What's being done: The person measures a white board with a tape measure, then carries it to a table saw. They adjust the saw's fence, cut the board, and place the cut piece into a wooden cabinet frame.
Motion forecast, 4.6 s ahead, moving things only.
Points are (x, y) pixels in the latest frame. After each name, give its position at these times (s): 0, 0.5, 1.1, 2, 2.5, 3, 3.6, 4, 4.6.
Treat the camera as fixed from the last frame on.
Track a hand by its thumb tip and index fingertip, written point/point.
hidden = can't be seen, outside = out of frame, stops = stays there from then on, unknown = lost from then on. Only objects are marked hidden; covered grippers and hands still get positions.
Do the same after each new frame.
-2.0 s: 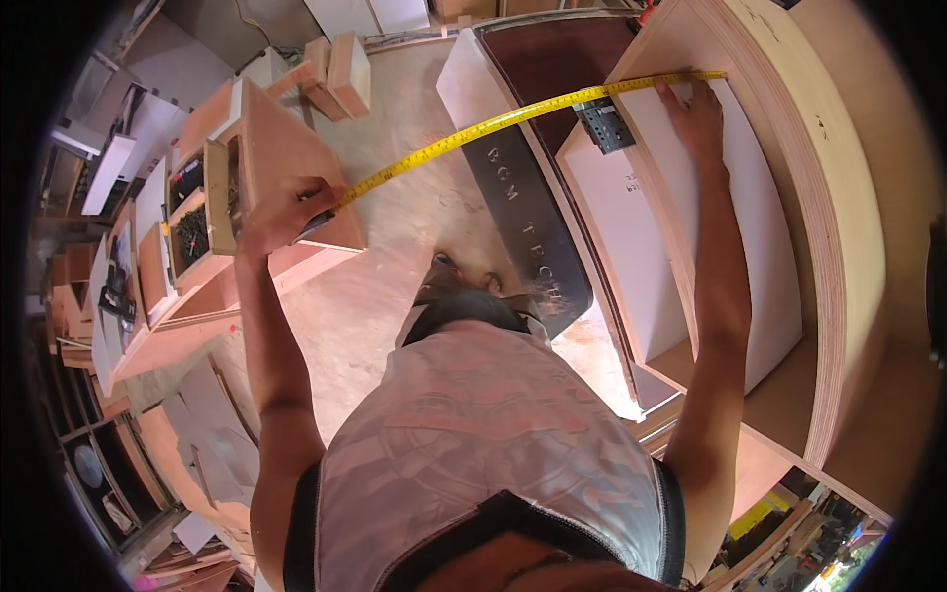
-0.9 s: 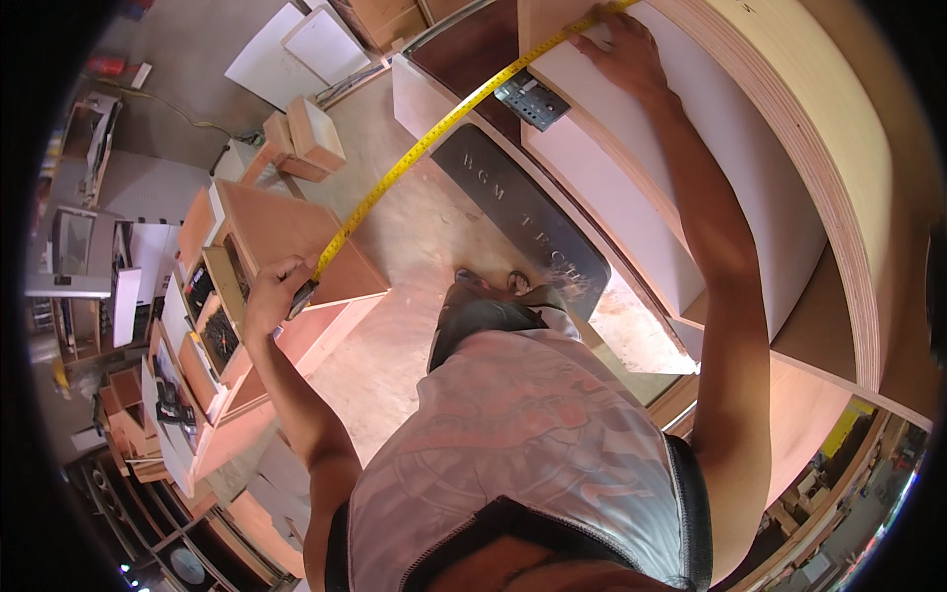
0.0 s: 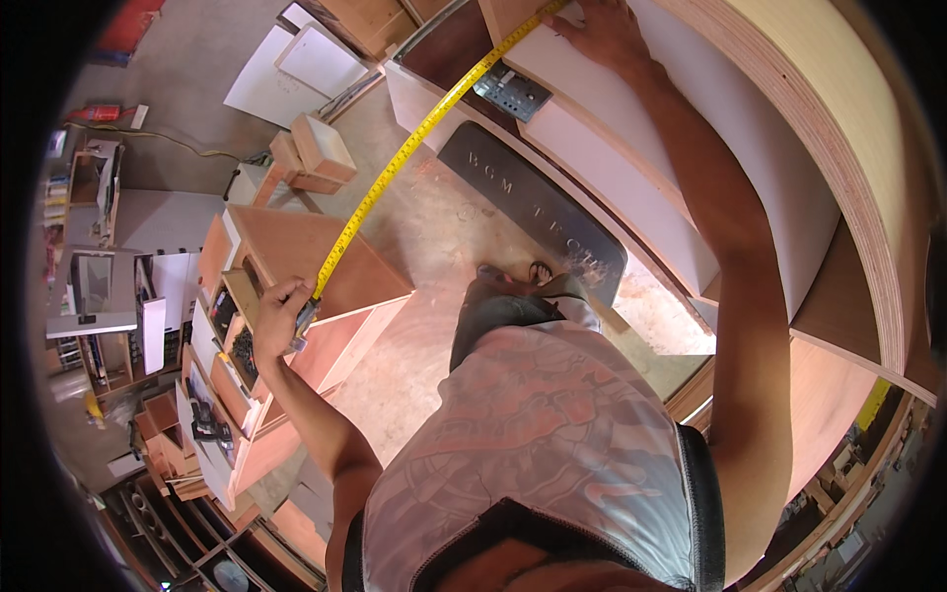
right hand: (551, 21)/outside (551, 15)/outside (554, 19)/outside (561, 18)/outside (559, 19)/outside (556, 18)/outside (528, 27)/outside (553, 19)/outside (550, 19)/outside

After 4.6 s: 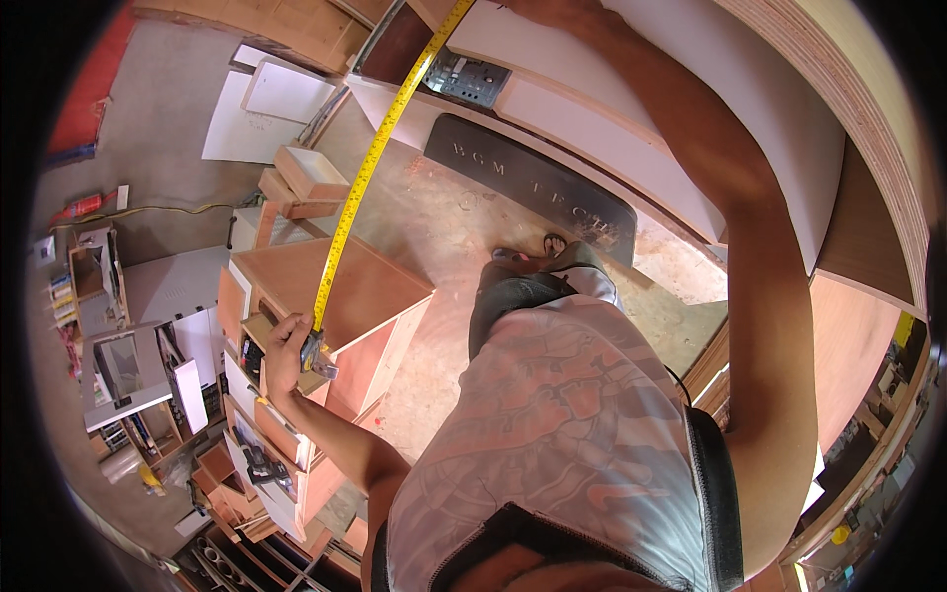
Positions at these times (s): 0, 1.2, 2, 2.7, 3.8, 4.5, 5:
tape measure with yellow blade: (312, 348) (323, 339) (397, 359) (388, 380) (342, 361) (324, 352) (325, 350)
left hand: (305, 315)/(315, 328) (320, 311)/(328, 321) (401, 347)/(408, 349) (389, 371)/(396, 372) (342, 342)/(348, 348) (329, 333)/(335, 342) (330, 330)/(335, 340)
right hand: outside outside outside outside (518, 5)/outside outside outside

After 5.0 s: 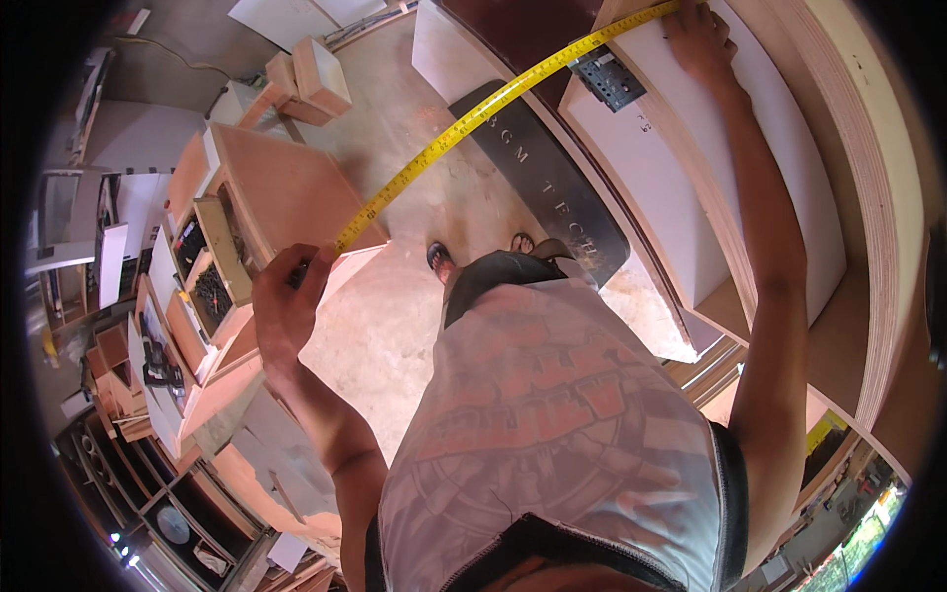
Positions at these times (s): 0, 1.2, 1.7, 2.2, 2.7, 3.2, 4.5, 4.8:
tape measure with yellow blade: (306, 271) (306, 262) (358, 296) (325, 307) (213, 324) (220, 296) hidden hidden
white board with handwritten numbers: (769, 163) (769, 163) (769, 163) (769, 163) (769, 163) (769, 163) (760, 195) (758, 189)
left hand: (324, 250)/(318, 263) (322, 246)/(319, 254) (370, 293)/(365, 278) (327, 298)/(325, 281) (212, 314)/(210, 311) (220, 286)/(212, 285) (721, 157)/(723, 151) (711, 183)/(714, 174)
right hand: (667, 19)/outside (668, 9)/outside outside/(726, 2) (369, 285)/(375, 257) (213, 407)/(212, 391) (218, 582)/(193, 562) (739, 394)/(724, 384) (753, 402)/(735, 376)

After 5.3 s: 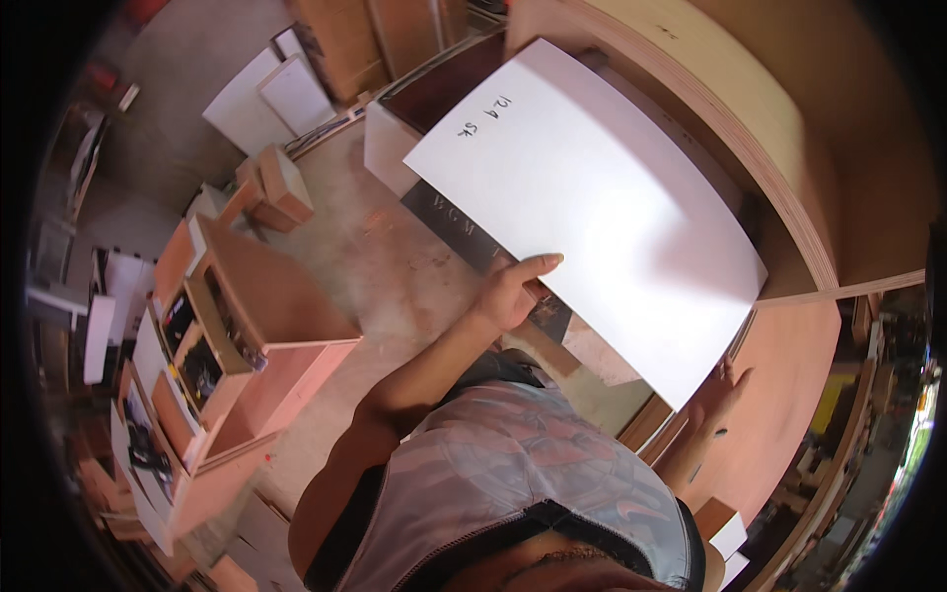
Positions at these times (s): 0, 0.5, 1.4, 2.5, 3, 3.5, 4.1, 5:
tape measure with yellow blade: hidden hidden (221, 331) (214, 505) outside outside outside outside
white board with handwritten numbers: (592, 215) (278, 575) outside outside outside outside outside outside
left hand: (553, 255)/(561, 242) (371, 465)/(362, 423) outside outside outside outside outside outside
right hand: (751, 371)/(724, 354) (687, 355)/(655, 319) (223, 346)/(228, 324) (213, 519)/(210, 507) outside outside outside outside

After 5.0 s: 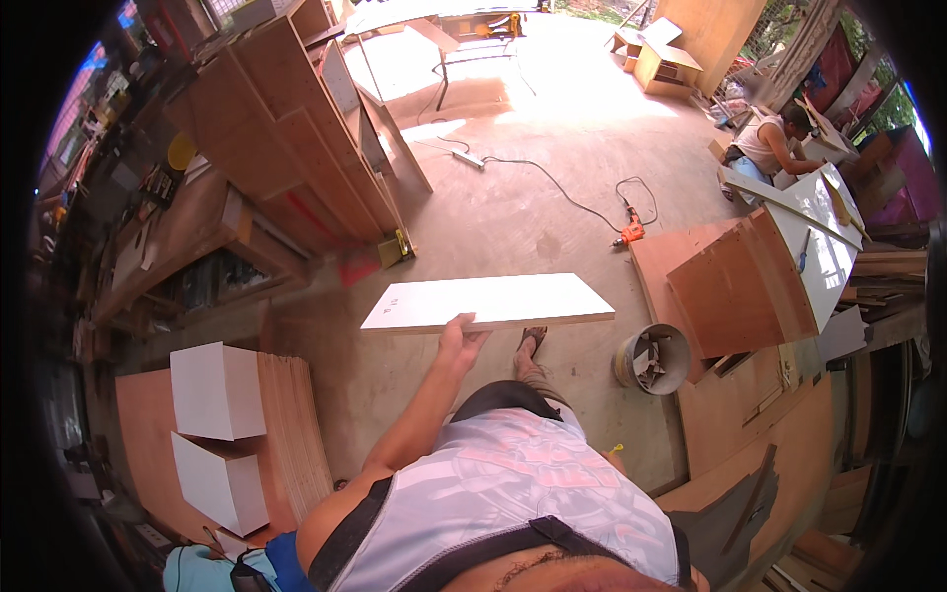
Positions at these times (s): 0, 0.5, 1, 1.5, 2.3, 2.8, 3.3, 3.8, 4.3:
tape measure with yellow blade: (613, 453) (638, 289) (611, 192) (586, 116) (468, 15) (442, 18) outside outside outside
white board with handwritten numbers: (485, 302) (477, 184) (456, 134) (449, 87) (391, 13) (382, 16) (385, 16) stops
left hand: (473, 315)/(471, 312) (454, 203)/(455, 205) (442, 146)/(445, 148) (435, 105)/(438, 105) (389, 21)/(389, 22) (385, 20)/(387, 23) (391, 26)/(396, 29) outside/(455, 1) outside
right hand: (595, 447)/(594, 450) (627, 282)/(626, 290) (599, 190)/(602, 196) (577, 116)/(582, 122) (463, 14)/(469, 15) (442, 18)/(446, 19) outside outside outside/(518, 1)

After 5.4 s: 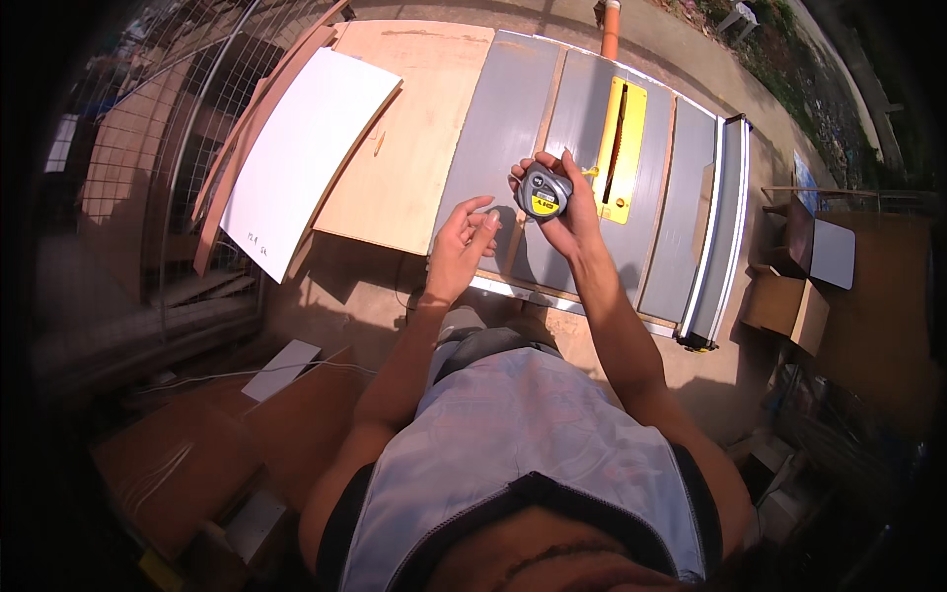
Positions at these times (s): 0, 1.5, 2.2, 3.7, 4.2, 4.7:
tape measure with yellow blade: (543, 192) (416, 195) (464, 139) stops
left hand: (494, 220)/(490, 202) (426, 200)/(423, 196) (474, 144)/(465, 140) stops
right hand: (571, 153)/(542, 158) (690, 272)/(673, 270) (635, 340)/(629, 345) (642, 311)/(637, 309) (615, 356)/(604, 347) (595, 355)/(594, 352)

